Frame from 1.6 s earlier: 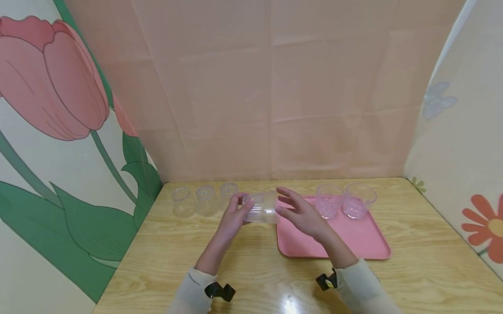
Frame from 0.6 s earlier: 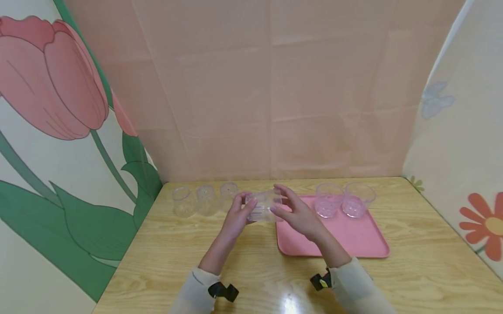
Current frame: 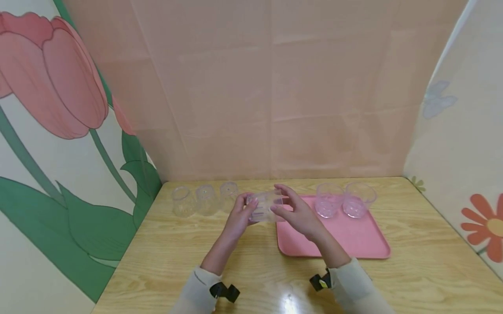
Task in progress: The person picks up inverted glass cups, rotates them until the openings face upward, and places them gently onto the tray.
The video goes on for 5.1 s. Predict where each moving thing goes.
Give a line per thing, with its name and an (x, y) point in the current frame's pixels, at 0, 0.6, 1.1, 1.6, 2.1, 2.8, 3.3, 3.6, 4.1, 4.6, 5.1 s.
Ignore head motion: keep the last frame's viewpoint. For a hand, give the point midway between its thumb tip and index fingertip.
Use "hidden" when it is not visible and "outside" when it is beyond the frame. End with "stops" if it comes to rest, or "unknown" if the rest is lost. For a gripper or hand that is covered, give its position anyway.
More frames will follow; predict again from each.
clear glass cup: (266, 208) (267, 207) (268, 207) (269, 205) (270, 205) (272, 204) (275, 206) (278, 206) (283, 206) (287, 206) (290, 204)
right hand: (281, 197) (283, 196) (283, 195) (283, 194) (283, 194) (285, 195) (287, 195) (289, 194) (292, 195) stops

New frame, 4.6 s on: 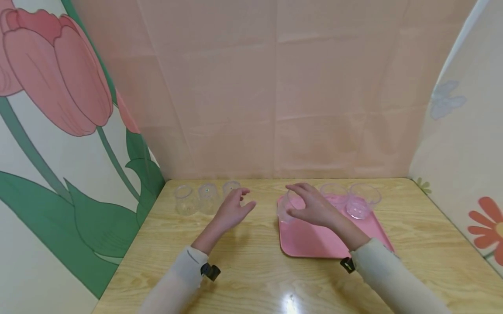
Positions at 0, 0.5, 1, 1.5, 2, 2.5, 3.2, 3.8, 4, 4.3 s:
clear glass cup: (289, 206) (293, 205) (294, 205) (295, 205) stops
left hand: (262, 196) (260, 195) (258, 194) (255, 193) (252, 191) (251, 190) (248, 188) stops

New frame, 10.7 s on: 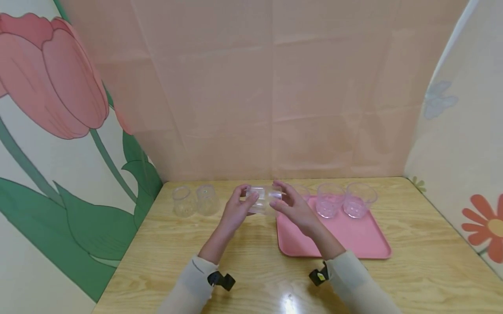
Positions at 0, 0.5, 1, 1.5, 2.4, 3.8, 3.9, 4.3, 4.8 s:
clear glass cup: (264, 200) (265, 200) (265, 201) (265, 202) (268, 204) (279, 210) (279, 211) (285, 213) (293, 215)
left hand: (263, 190) (264, 189) (265, 191) (266, 193) (268, 195) (258, 195) (257, 196) (253, 197) (246, 196)
right hand: (281, 192) (281, 191) (281, 192) (281, 194) (283, 195) (292, 201) (293, 201) (296, 203) (303, 205)

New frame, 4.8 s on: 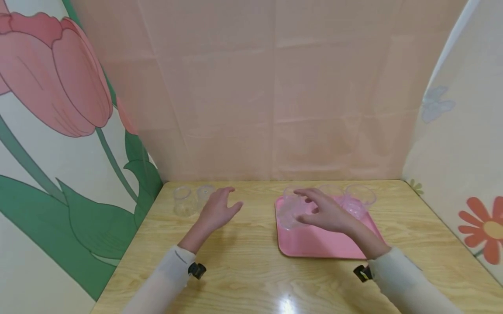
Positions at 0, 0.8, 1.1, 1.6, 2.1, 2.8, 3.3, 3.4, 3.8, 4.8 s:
clear glass cup: (293, 214) (305, 216) (309, 215) (314, 216) (319, 217) (326, 219) (331, 222) (331, 223) (336, 225) (346, 227)
left hand: (247, 196) (239, 195) (238, 193) (235, 192) (230, 191) (228, 189) (226, 188) (225, 188) (224, 188) (221, 188)
right hand: (303, 204) (315, 208) (319, 208) (323, 208) (327, 209) (334, 212) (338, 215) (339, 215) (342, 217) (351, 220)

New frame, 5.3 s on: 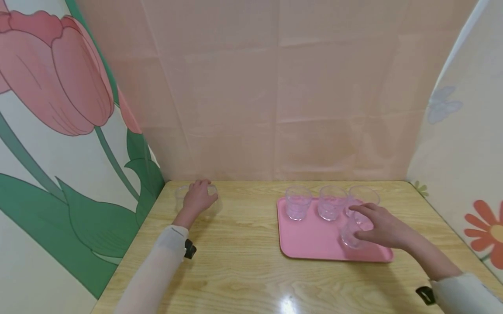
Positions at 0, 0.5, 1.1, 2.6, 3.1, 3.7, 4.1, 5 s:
clear glass cup: (356, 230) (361, 232) (366, 234) (371, 235) stops
right hand: (360, 223) (364, 224) (369, 225) (375, 226) (376, 226) (375, 226) (373, 226) (369, 221)

